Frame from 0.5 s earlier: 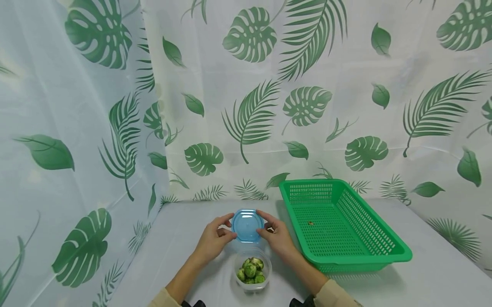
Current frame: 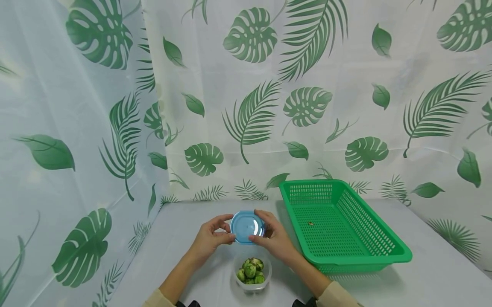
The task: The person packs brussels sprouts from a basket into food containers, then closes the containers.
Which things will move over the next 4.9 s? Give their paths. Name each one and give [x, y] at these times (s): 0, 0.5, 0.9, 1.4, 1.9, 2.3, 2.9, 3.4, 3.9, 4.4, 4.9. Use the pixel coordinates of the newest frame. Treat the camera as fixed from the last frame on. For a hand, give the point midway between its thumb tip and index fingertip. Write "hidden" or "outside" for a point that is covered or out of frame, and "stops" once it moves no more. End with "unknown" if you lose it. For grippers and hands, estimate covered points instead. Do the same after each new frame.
translucent blue container lid: [248, 228] [247, 243] [251, 255] [251, 263] stops
left hand: [243, 225] [244, 237] [246, 248] [248, 253] stops
right hand: [259, 222] [256, 237] [257, 248] [255, 254] [257, 258] [257, 256] [256, 255] [256, 248] stops

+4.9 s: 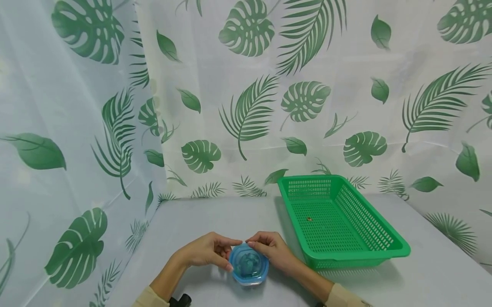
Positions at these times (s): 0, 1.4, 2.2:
right hand: [256, 242] [257, 241] [256, 257]

